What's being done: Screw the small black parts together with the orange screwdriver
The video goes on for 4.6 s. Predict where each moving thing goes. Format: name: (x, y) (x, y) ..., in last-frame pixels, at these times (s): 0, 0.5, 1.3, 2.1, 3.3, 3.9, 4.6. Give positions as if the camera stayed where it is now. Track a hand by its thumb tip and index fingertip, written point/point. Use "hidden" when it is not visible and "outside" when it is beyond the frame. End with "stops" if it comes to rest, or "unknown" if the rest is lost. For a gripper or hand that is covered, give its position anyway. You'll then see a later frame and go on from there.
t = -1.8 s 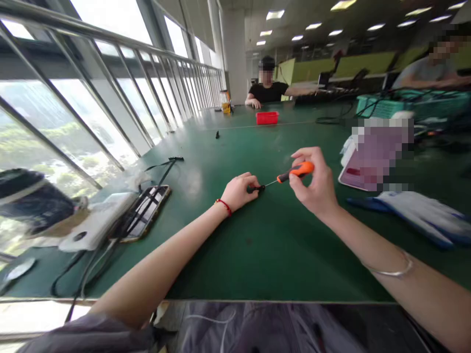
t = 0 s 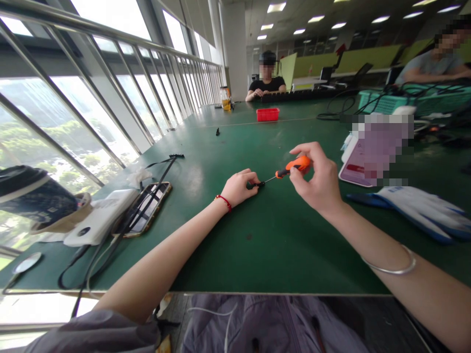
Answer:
right hand: (291, 170)/(290, 158) (285, 169)/(288, 165) (283, 170)/(289, 157) (281, 174)/(286, 156) (279, 171)/(282, 170) (277, 175)/(279, 171) (277, 179)/(276, 162)

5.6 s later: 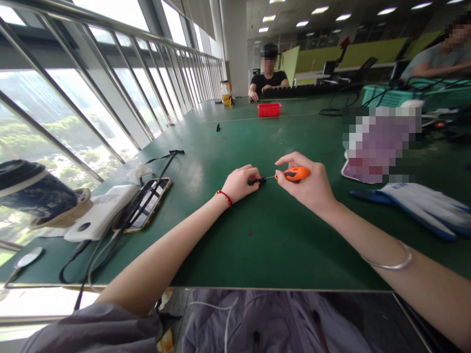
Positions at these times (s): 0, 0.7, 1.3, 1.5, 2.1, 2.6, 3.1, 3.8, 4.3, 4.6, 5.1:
orange screwdriver: (290, 175) (289, 173) (293, 178) (289, 172) (293, 176) (293, 177) (294, 173) (293, 164) (294, 167) stops
right hand: (279, 175)/(278, 170) (278, 176)/(277, 168) (277, 174)/(279, 168) (279, 174)/(280, 165) (279, 173)/(282, 160) (278, 172)/(280, 168) (278, 169)/(281, 167) (285, 168)/(288, 154) (286, 168)/(290, 149) (284, 170)/(285, 159) (284, 168)/(288, 152)

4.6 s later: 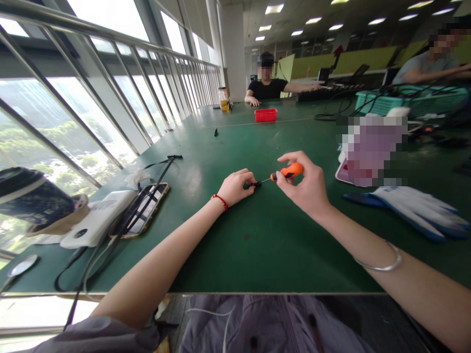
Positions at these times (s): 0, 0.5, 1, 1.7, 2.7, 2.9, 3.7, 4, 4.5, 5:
orange screwdriver: (285, 174) (286, 173) (285, 181) (276, 178) (275, 183) (275, 183) (276, 180) (276, 180) (281, 177) (281, 177)
small black plastic part: (252, 184) (252, 185) (252, 185) (261, 182) (263, 186) (262, 186) (263, 185) (262, 185) (262, 186) (258, 190)
left hand: (252, 188)/(254, 187) (252, 188)/(254, 187) (252, 188)/(254, 187) (257, 187)/(259, 186) (260, 188)/(261, 187) (260, 188)/(262, 187) (260, 187)/(260, 184) (260, 186)/(259, 184) (260, 187)/(260, 187) (260, 196)/(262, 195)
right hand: (278, 175)/(279, 165) (278, 174)/(281, 159) (273, 176)/(274, 173) (269, 185)/(267, 180) (270, 188)/(267, 186) (270, 189)/(267, 186) (270, 185)/(267, 182) (270, 185)/(267, 182) (271, 182)/(270, 182) (272, 180)/(271, 182)

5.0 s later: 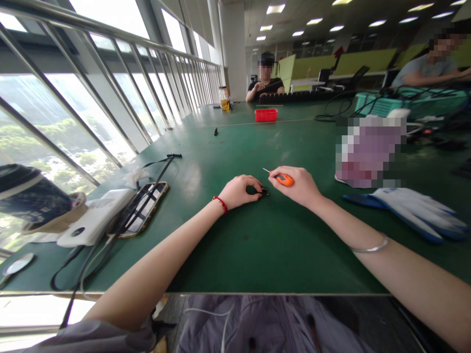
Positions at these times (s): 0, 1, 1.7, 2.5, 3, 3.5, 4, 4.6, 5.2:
orange screwdriver: (281, 177) (276, 182) (281, 177) (280, 179) (280, 179) (279, 180) (278, 180) (293, 171) (284, 176)
small black plastic part: (258, 190) (262, 181) (206, 168) (196, 171) (197, 171) (197, 172) (198, 172) (218, 172) (252, 181)
left hand: (260, 195)/(261, 195) (259, 187)/(261, 186) (209, 170)/(209, 169) (195, 171)/(192, 171) (195, 171)/(193, 171) (197, 171)/(193, 172) (196, 171)/(195, 171) (219, 173)/(219, 174) (253, 185)/(257, 183)
right hand: (272, 180)/(271, 182) (270, 188)/(266, 184) (274, 180)/(272, 181) (272, 183)/(270, 183) (271, 184)/(270, 184) (272, 185)/(269, 184) (271, 185)/(268, 184) (281, 167)/(281, 170) (274, 172)/(279, 178)

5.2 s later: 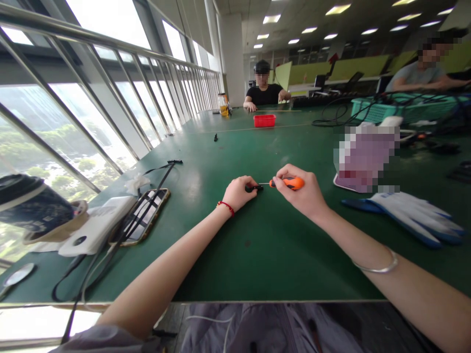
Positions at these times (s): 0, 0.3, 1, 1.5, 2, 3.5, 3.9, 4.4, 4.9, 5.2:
orange screwdriver: (285, 183) (287, 183) (282, 186) (282, 189) (283, 189) (277, 183) (277, 183) (278, 186) (277, 194) (275, 182)
right hand: (275, 180)/(279, 185) (278, 178)/(282, 185) (272, 183)/(276, 188) (270, 185)/(274, 191) (275, 184)/(277, 191) (274, 190)/(277, 177) (274, 188)/(275, 174) (272, 190)/(275, 168) (268, 190)/(273, 172) (272, 189)/(273, 170)

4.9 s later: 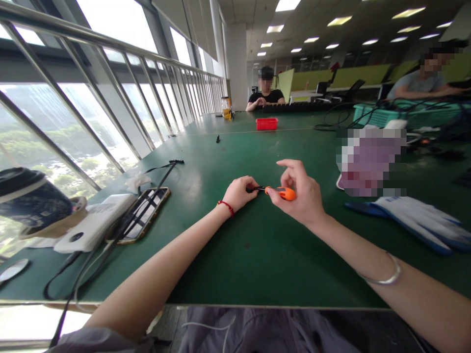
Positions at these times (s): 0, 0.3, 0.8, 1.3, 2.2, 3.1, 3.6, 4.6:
orange screwdriver: (279, 193) (277, 181) (281, 186) (280, 190) (283, 188) stops
right hand: (270, 190)/(275, 171) (274, 189)/(276, 169) (273, 187)/(280, 162) (272, 186)/(280, 165) (271, 185)/(275, 181) (273, 186)/(274, 184) (276, 186)/(275, 172) (273, 183)/(277, 176)

